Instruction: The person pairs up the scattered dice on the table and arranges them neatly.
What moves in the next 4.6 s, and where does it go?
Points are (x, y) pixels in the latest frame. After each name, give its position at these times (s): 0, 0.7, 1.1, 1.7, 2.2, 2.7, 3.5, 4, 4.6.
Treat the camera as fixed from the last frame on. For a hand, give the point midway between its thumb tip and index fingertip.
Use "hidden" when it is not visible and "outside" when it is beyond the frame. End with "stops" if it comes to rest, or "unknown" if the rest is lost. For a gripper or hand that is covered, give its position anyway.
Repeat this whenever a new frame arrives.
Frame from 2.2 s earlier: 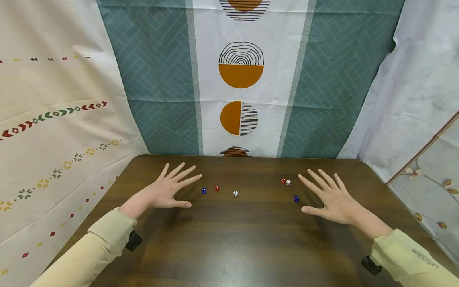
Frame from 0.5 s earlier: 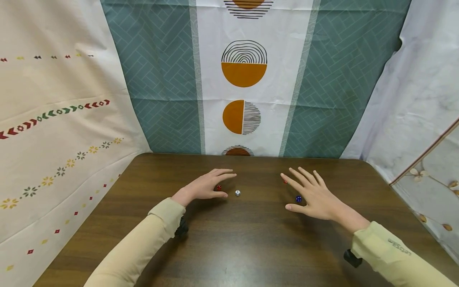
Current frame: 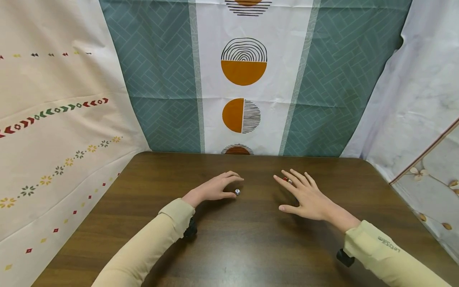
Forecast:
white die: (237, 191) (237, 191) (237, 194) (239, 203) (243, 209) (249, 217) (253, 218) stops
left hand: (238, 188) (236, 193) (236, 196) (238, 205) (241, 212) (247, 220) stops
right hand: (276, 193) (271, 195) (268, 196) (262, 200) (258, 206) (255, 216) (253, 221) stops

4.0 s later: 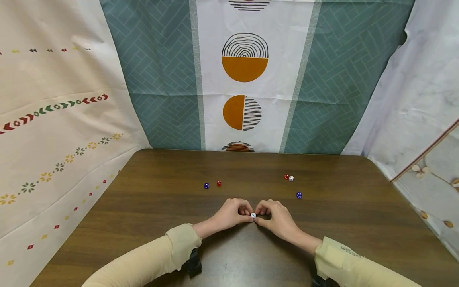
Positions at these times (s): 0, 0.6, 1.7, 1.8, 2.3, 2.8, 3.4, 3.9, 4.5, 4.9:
white die: (291, 178) (291, 178) (291, 178) (291, 178) (291, 178) (291, 178) (291, 178) (291, 178) (283, 180) (271, 189)
right hand: (253, 219) (253, 219) (253, 218) (254, 218) (275, 185) (288, 173) (289, 178) (290, 180) (281, 182) (268, 192)

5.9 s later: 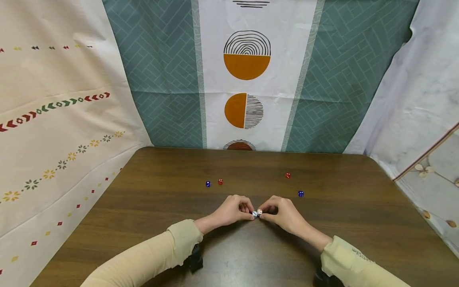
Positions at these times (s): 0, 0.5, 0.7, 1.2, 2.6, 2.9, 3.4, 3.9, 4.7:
right hand: (257, 216) (256, 217) (257, 217) (256, 218) (257, 218) (256, 218) (256, 218) (268, 195) (301, 192)

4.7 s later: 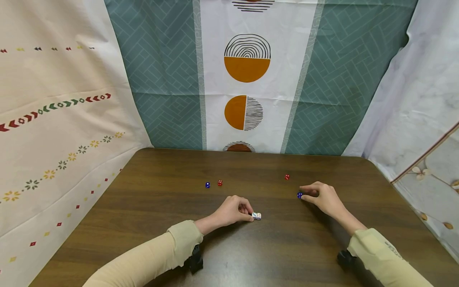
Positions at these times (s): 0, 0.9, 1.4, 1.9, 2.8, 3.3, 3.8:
blue die: (300, 195) (299, 196) (297, 196) (291, 196) (264, 201) (258, 204) (258, 205)
right hand: (300, 193) (298, 196) (297, 197) (290, 197) (263, 203) (257, 206) (257, 206)

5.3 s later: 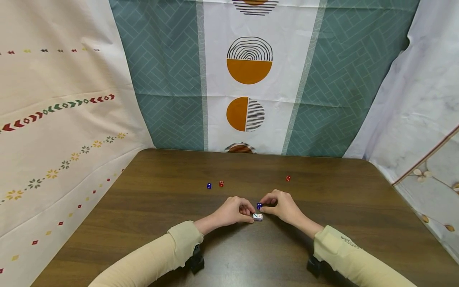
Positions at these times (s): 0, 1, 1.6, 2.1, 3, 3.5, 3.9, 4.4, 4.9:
blue die: (209, 186) (209, 186) (210, 186) (212, 188) (235, 198) (249, 202) (254, 204) stops
left hand: (252, 219) (209, 182) (206, 187) (209, 189) (233, 200) (246, 204) (250, 206) stops

